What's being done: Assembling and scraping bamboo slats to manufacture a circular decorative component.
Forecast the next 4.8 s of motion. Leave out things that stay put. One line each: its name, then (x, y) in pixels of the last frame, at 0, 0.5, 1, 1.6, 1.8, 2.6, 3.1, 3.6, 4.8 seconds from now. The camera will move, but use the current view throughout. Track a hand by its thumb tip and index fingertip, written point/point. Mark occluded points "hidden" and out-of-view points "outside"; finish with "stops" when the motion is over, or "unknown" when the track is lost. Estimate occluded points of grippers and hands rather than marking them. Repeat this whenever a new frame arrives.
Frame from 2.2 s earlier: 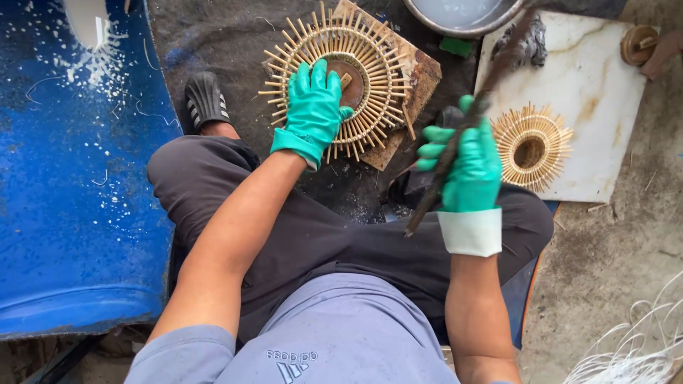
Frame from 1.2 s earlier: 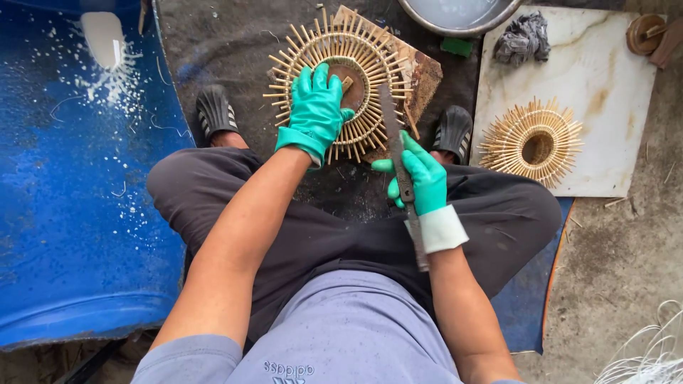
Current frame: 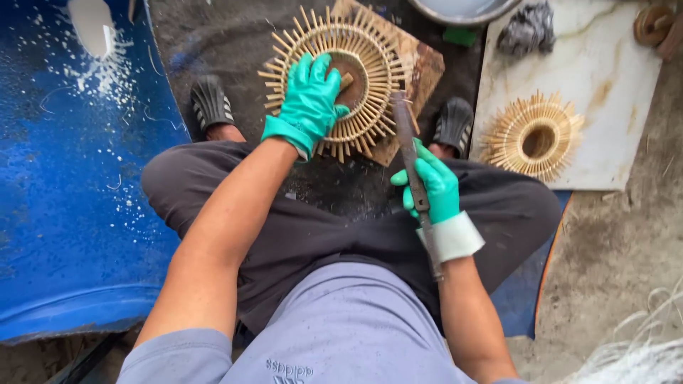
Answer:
bamboo sunburst frame with wooden center disc: (335, 82) (335, 91) (341, 93) (340, 95) (336, 97) (335, 103) stops
long dark metal blade tool: (417, 186) (415, 189) (403, 185) (402, 184) (398, 184) (411, 196) (404, 192) (403, 188) (419, 203)
left hand: (342, 112)/(331, 71) (333, 119)/(339, 82) (346, 123)/(332, 78) (328, 116)/(341, 79) (327, 110)/(341, 81) (330, 110)/(347, 87) (338, 128)/(336, 86) (326, 120)/(335, 87) (338, 129)/(340, 83)
right hand: (431, 168)/(426, 146) (427, 170)/(419, 148) (417, 159)/(413, 137) (411, 162)/(408, 139) (406, 162)/(403, 141) (419, 174)/(413, 153) (403, 164)/(396, 145) (409, 167)/(403, 148) (424, 177)/(412, 159)

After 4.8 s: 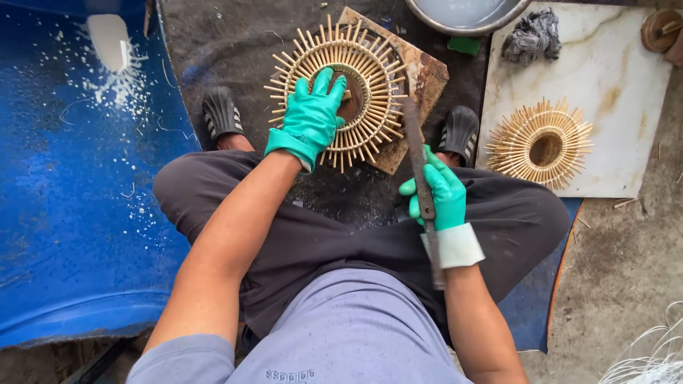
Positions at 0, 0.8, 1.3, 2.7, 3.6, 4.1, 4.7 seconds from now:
bamboo sunburst frame with wooden center disc: (337, 94) (337, 95) (338, 85) (339, 91) (349, 94) (346, 89) (332, 66)
long dark metal blade tool: (423, 192) (424, 186) (415, 192) (420, 189) (443, 66) (422, 41) (422, 41)
left hand: (340, 119)/(340, 72) (338, 121)/(344, 77) (344, 113)/(337, 68) (340, 119)/(333, 70) (314, 95)/(311, 67) (319, 92)/(312, 61) (342, 115)/(328, 69)
right hand: (427, 166)/(416, 147) (426, 159)/(415, 142) (428, 171)/(421, 153) (425, 164)/(418, 143) (438, 86)/(460, 50) (370, 72)/(396, 84) (355, 62)/(388, 75)

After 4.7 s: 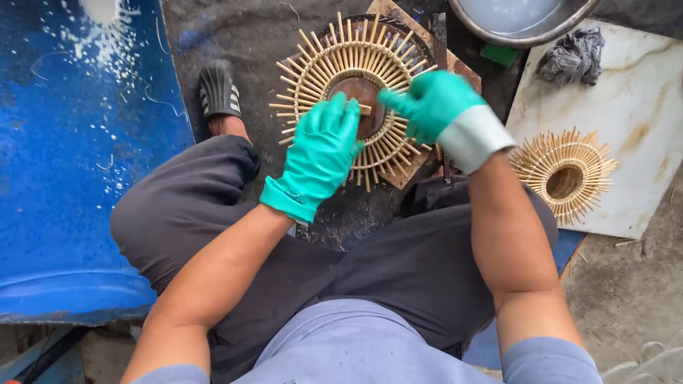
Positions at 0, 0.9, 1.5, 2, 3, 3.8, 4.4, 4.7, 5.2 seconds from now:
bamboo sunburst frame with wooden center disc: (354, 105) (360, 99) (339, 96) (345, 84) (345, 86) (352, 103) (352, 109) (350, 98) (334, 99)
left hand: (359, 153)/(351, 107) (313, 146)/(341, 128) (275, 118)/(273, 100) (290, 110)/(289, 99) (349, 127)/(330, 50) (333, 110)/(335, 92) (249, 83)/(269, 79) (278, 78)/(270, 71) (309, 55)/(300, 53)
right hand: (380, 104)/(411, 119) (517, 42)/(510, 41) (387, 86)/(409, 86) (393, 65)/(415, 67) (388, 77)/(424, 70) (464, 51)/(482, 53) (426, 81)/(423, 87) (419, 67)/(423, 76) (329, 42)/(351, 40)

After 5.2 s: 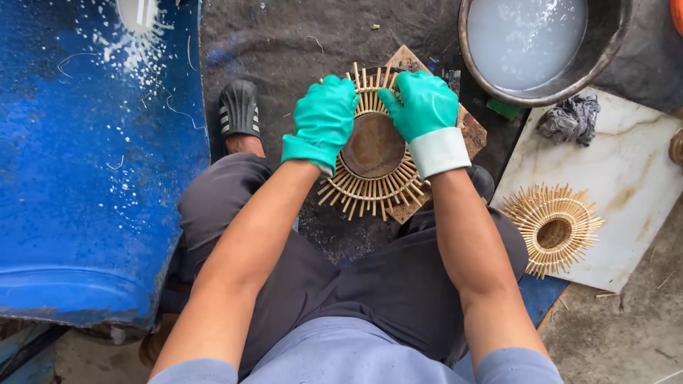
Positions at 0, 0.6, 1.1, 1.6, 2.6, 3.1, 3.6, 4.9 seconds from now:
bamboo sunburst frame with wooden center disc: (372, 144) (376, 148) (381, 153) (382, 146) (383, 164) (389, 151) (386, 146) (394, 154)
left hand: (353, 98)/(344, 94) (374, 84)/(374, 79) (384, 98)/(375, 96) (371, 94)/(358, 83) (383, 97)/(381, 96) (368, 105)/(352, 97) (365, 97)/(355, 96) (393, 159)/(366, 95)
right hand: (380, 92)/(402, 94) (391, 95)/(414, 100) (392, 105)/(409, 108) (400, 86)/(418, 87) (398, 99)/(421, 104) (422, 112)/(441, 121) (415, 101)/(436, 107) (439, 128)/(456, 143)

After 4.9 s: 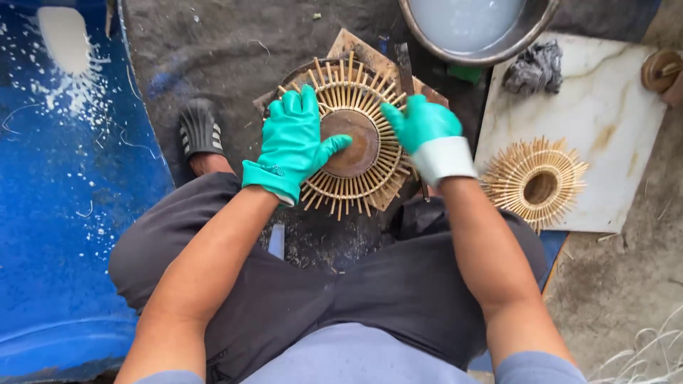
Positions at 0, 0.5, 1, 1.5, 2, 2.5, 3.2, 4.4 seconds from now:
left hand: (346, 146)/(304, 86) (335, 146)/(297, 108) (339, 154)/(298, 116) (356, 140)/(316, 76) (329, 110)/(299, 71) (340, 138)/(296, 72) (340, 142)/(296, 79) (358, 140)/(328, 77)
right hand: (387, 105)/(409, 116) (409, 83)/(422, 101) (391, 79)/(415, 86) (448, 55)/(455, 74) (477, 46)/(480, 69) (369, 80)/(397, 86) (360, 78)/(391, 86) (371, 85)/(399, 89)

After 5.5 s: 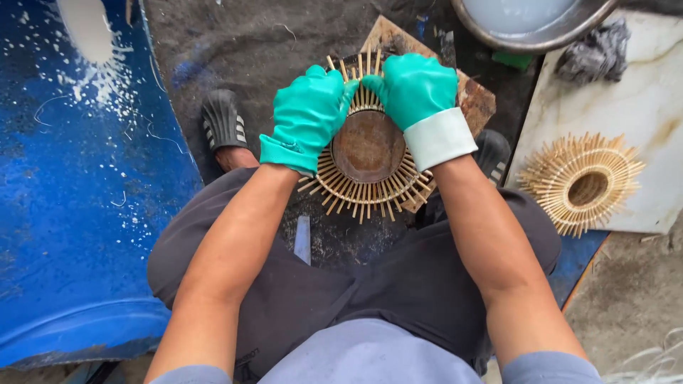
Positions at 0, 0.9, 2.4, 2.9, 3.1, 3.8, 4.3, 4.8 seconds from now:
bamboo sunburst frame with wooden center disc: (367, 143) (380, 163) (391, 192) (421, 206) (421, 206) (421, 206) (384, 160) (373, 155)
long dark metal blade tool: (448, 53) (448, 53) (520, 111) outside (630, 193) (513, 146) (494, 111) (532, 203)
flat bamboo measuring stick: hidden hidden (469, 150) (435, 142) (470, 143) (445, 149) (470, 142) (485, 199)
left hand: (355, 86)/(330, 90) (323, 114)/(298, 75) (408, 129)/(381, 79) (405, 126)/(414, 118) (425, 130)/(436, 127) (416, 146)/(429, 121) (376, 171)/(391, 109) (376, 163)/(381, 103)
right hand: (367, 81)/(395, 77) (433, 109)/(465, 115) (498, 159)/(499, 174) (606, 206)/(616, 177) (551, 186)/(552, 145) (472, 159)/(465, 158) (471, 141)/(485, 138) (521, 201)/(483, 181)

